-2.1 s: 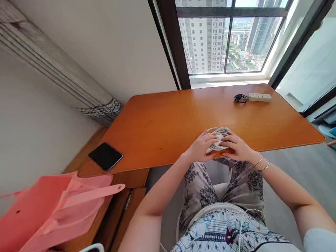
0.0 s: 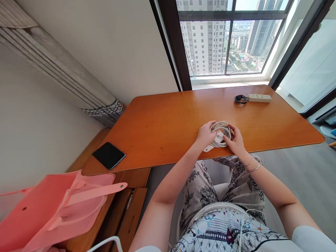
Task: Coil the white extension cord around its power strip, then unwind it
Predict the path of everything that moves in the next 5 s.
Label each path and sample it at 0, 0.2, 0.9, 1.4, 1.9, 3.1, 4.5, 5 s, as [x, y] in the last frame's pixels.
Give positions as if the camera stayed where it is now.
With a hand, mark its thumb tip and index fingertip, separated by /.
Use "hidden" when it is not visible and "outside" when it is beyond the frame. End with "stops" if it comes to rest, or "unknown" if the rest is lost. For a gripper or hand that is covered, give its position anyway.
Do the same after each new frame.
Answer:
right hand: [223, 136]/[227, 124] [224, 135]/[227, 123] [225, 133]/[221, 122] [225, 135]/[219, 123] [227, 135]/[220, 125] [225, 130]/[225, 128] [226, 131]/[227, 130] [230, 128]/[228, 129]

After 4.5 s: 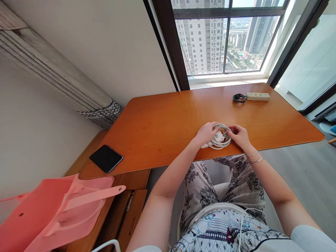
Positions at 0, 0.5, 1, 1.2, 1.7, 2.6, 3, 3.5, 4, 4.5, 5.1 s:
left hand: [220, 128]/[220, 126] [215, 131]/[217, 121] [213, 130]/[219, 123] [213, 131]/[219, 124] [214, 130]/[217, 121] [221, 127]/[218, 123] [217, 123]/[217, 125] [215, 123]/[211, 117] [215, 130]/[217, 120] [212, 129]/[218, 122] [213, 130]/[219, 122]
right hand: [225, 131]/[226, 130] [229, 128]/[226, 128] [227, 132]/[227, 133] [229, 130]/[226, 134] [226, 134]/[227, 124] [218, 145]/[217, 139] [220, 144]/[218, 141] [219, 143]/[216, 142] [219, 144]/[215, 141] stops

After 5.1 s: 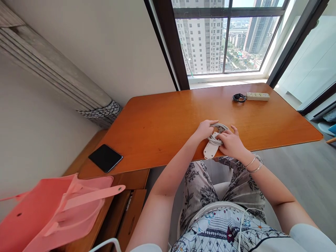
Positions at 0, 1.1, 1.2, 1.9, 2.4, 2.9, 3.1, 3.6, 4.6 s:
left hand: [213, 129]/[219, 122] [219, 127]/[221, 125] [219, 125]/[220, 125] stops
right hand: [222, 144]/[216, 141] [212, 147]/[220, 142] [214, 147]/[221, 142] [223, 131]/[223, 125] [224, 130]/[224, 124] [225, 130]/[225, 130] [223, 131]/[225, 130] stops

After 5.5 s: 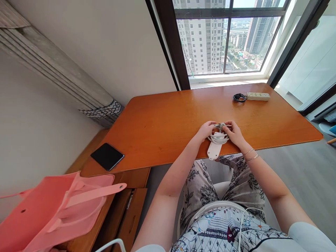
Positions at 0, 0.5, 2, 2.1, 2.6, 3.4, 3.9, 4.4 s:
white power strip with white cord: [217, 141] [217, 140] [220, 141] [220, 142] [219, 143] [232, 120] [257, 109] [256, 110]
left hand: [214, 128]/[217, 123] [213, 124]/[217, 124] [222, 143]/[222, 136] [220, 142]/[223, 136] [211, 141]/[222, 135] [225, 117]/[220, 106] [209, 127]/[210, 121] [211, 131]/[214, 128]
right hand: [222, 126]/[224, 125] [222, 135]/[221, 128] [219, 150]/[226, 133] [214, 161]/[220, 137] [217, 154]/[215, 135] [232, 115]/[232, 117] [262, 104]/[260, 106] [259, 104]/[265, 106]

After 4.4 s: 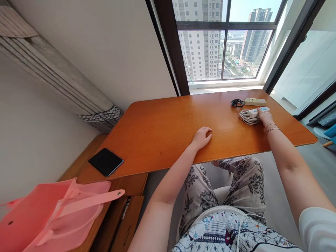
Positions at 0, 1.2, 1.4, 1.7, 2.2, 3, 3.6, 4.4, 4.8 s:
white power strip with white cord: [254, 114] [255, 115] [255, 115] [255, 115] [255, 115] [254, 116] [252, 116] [209, 122] [215, 118]
left hand: [210, 135]/[213, 132] [201, 131]/[205, 129] [201, 132]/[203, 131] [201, 132]/[204, 131] [203, 133]/[204, 131] [204, 135]/[205, 131] [203, 134]/[205, 131] [204, 133]/[200, 122] [207, 123]/[203, 120]
right hand: [256, 108]/[262, 111] [215, 129]/[215, 123] [215, 129]/[215, 123] [215, 129]/[215, 123] [215, 129]/[216, 123] [254, 111]/[256, 105] [249, 124]/[249, 111] [207, 132]/[208, 119] [210, 124]/[216, 114]

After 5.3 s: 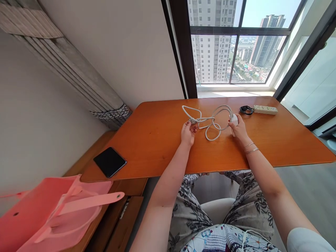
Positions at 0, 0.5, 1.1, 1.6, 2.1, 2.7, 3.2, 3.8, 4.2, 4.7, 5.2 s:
white power strip with white cord: [233, 120] [235, 118] [252, 120] [252, 121] [252, 120] [252, 121] [250, 118] [252, 127] [253, 124] [255, 122] [255, 122]
left hand: [191, 120]/[190, 122] [183, 121]/[182, 123] [179, 126]/[177, 120] [175, 122]/[175, 122] [183, 120]/[186, 120] [166, 121]/[167, 119] [181, 118]/[183, 120] [185, 116]/[189, 124] [201, 123]/[199, 135] [187, 117]/[189, 129] [182, 118]/[187, 126]
right hand: [229, 120]/[230, 117] [235, 117]/[233, 115] [271, 114]/[258, 111] [271, 112]/[258, 112] [268, 111]/[256, 111] [266, 110]/[257, 112] [244, 117]/[251, 111] [229, 118]/[225, 119] [215, 129]/[210, 120] [223, 130]/[224, 126] [223, 131]/[223, 130]

